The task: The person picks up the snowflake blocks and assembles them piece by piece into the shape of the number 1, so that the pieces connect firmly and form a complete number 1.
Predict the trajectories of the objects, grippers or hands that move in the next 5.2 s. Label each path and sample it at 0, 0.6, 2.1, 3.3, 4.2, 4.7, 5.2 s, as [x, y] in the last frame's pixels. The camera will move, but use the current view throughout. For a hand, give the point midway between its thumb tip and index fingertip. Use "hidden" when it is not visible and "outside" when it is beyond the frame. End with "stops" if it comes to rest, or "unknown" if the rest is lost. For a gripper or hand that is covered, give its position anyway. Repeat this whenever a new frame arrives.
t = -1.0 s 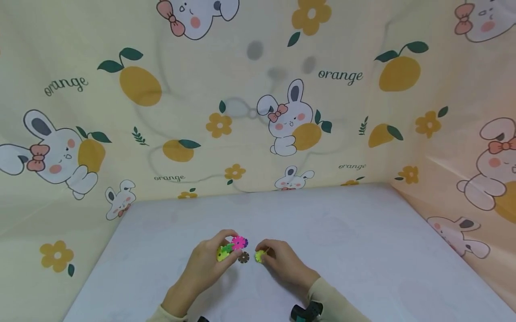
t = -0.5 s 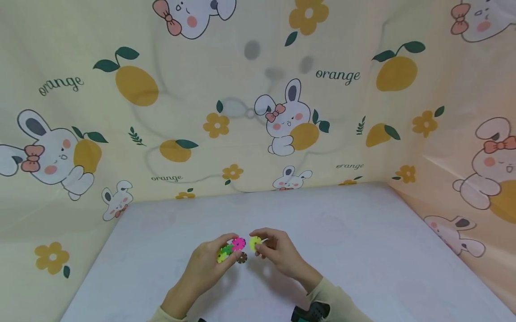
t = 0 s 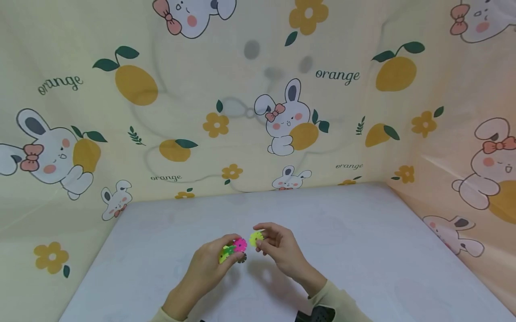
multicolored snowflake block chain: [231, 250] [233, 252] [231, 252] [231, 254] [216, 247] [212, 245] [206, 244]
yellow snowflake block: [256, 239] [253, 240] [250, 242] [250, 243] [233, 233] [228, 230] [223, 230]
left hand: [246, 246] [250, 248] [251, 248] [253, 245] [239, 237] [233, 234] [228, 233]
right hand: [259, 236] [257, 237] [256, 240] [259, 242] [255, 239] [239, 240] [227, 249]

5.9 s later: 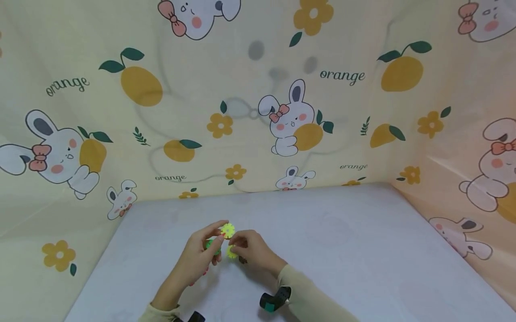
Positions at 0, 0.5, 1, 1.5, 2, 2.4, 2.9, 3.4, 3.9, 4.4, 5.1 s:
multicolored snowflake block chain: [210, 245] [218, 248] [221, 252] [223, 250] [228, 253] [228, 256] stops
yellow snowflake block: [227, 231] [229, 229] [236, 240] [233, 239] [239, 244] [242, 246] [243, 247] [243, 248] stops
yellow snowflake block: [232, 252] [250, 236] [263, 230] [261, 230] [255, 235] [253, 239] [251, 241] [251, 240] [248, 242] stops
left hand: [231, 229] [233, 226] [248, 240] [245, 237] [249, 245] [252, 248] [251, 250] [252, 251] [250, 253] stops
right hand: [235, 247] [254, 231] [267, 226] [265, 226] [259, 231] [258, 234] [256, 236] [256, 235] [255, 238] stops

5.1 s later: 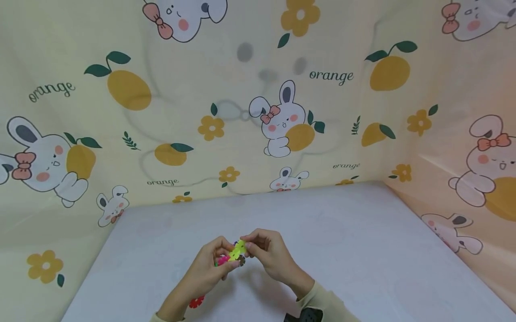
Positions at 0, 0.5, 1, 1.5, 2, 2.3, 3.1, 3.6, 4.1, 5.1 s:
multicolored snowflake block chain: [221, 261] [221, 259] [221, 259] [222, 259] [218, 255] [213, 253] [209, 251] [208, 253] [210, 256] [217, 260]
yellow snowflake block: [234, 254] [234, 251] [234, 251] [235, 251] [228, 248] [222, 244] [217, 242] [216, 245] [217, 248] [223, 253]
yellow snowflake block: [240, 246] [241, 243] [240, 243] [240, 244] [236, 239] [230, 236] [225, 234] [224, 237] [225, 241] [232, 246]
brown snowflake block: [241, 260] [241, 260] [241, 260] [241, 260] [241, 260] [241, 260] [241, 260] [241, 265] [244, 263] [245, 238]
left hand: [243, 257] [243, 253] [242, 253] [244, 253] [242, 245] [234, 239] [229, 231] [230, 235] [235, 241] [243, 247]
right hand: [247, 242] [247, 239] [247, 240] [246, 240] [246, 235] [244, 243] [242, 261] [243, 266] [246, 263] [251, 235]

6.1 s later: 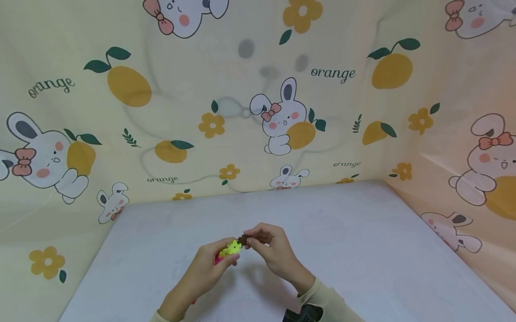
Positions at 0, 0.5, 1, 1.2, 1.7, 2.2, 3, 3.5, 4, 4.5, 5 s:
multicolored snowflake block chain: [219, 259] [218, 259] [218, 259] [218, 258] [217, 259] [218, 259] [209, 252] [208, 250] [205, 250] [207, 263] [207, 263]
yellow snowflake block: [225, 253] [224, 253] [224, 254] [223, 253] [223, 253] [222, 253] [210, 247] stops
yellow snowflake block: [234, 248] [233, 249] [234, 250] [233, 250] [232, 249] [230, 248] [220, 241] [218, 237] stops
brown snowflake block: [243, 241] [241, 241] [241, 242] [241, 242] [240, 241] [239, 241] [226, 234] [225, 231] stops
left hand: [245, 248] [246, 250] [246, 250] [245, 249] [245, 249] [245, 247] [232, 243] [229, 238] [228, 233] stops
right hand: [250, 237] [248, 239] [248, 239] [247, 238] [246, 238] [244, 237] [252, 235] [251, 234] [244, 240] [241, 244] [240, 246]

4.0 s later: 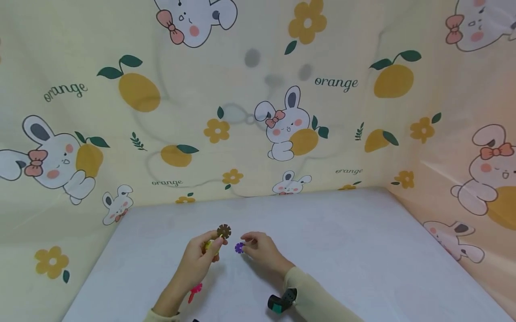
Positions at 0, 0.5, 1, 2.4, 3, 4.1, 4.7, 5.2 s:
multicolored snowflake block chain: [208, 253] [210, 265] [210, 266] [209, 268] [208, 260] [207, 264] [214, 263] [214, 263]
yellow snowflake block: [209, 245] [211, 246] [212, 247] [212, 249] [212, 250] [212, 250] [215, 254] [217, 258]
yellow snowflake block: [218, 239] [218, 241] [218, 241] [220, 242] hidden hidden hidden [224, 255]
brown snowflake block: [224, 232] [224, 232] [225, 234] [226, 235] [227, 236] [227, 237] [227, 241] [233, 249]
purple snowflake block: [239, 248] [240, 247] [240, 249] [246, 244] [247, 239] stops
left hand: [231, 237] [231, 232] [232, 233] [233, 233] [234, 234] [234, 234] [235, 237] [244, 246]
right hand: [246, 244] [243, 248] [242, 250] [249, 240] [251, 237] stops

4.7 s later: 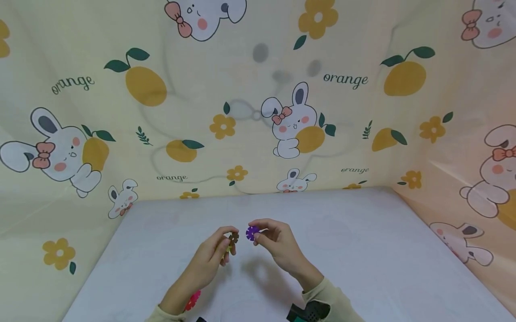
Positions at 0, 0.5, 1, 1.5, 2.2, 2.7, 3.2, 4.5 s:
brown snowflake block: [232, 238] [238, 246] [240, 248] [238, 249] [236, 247] [235, 247] [235, 251] [232, 252]
purple snowflake block: [252, 233] [250, 235] [250, 235] [251, 236] [247, 237] [247, 238] [246, 244] [241, 247]
left hand: [240, 234] [248, 243] [249, 249] [248, 251] [246, 248] [246, 248] [245, 253] [242, 254]
right hand: [256, 230] [254, 232] [254, 233] [254, 232] [251, 237] [249, 239] [250, 247] [248, 248]

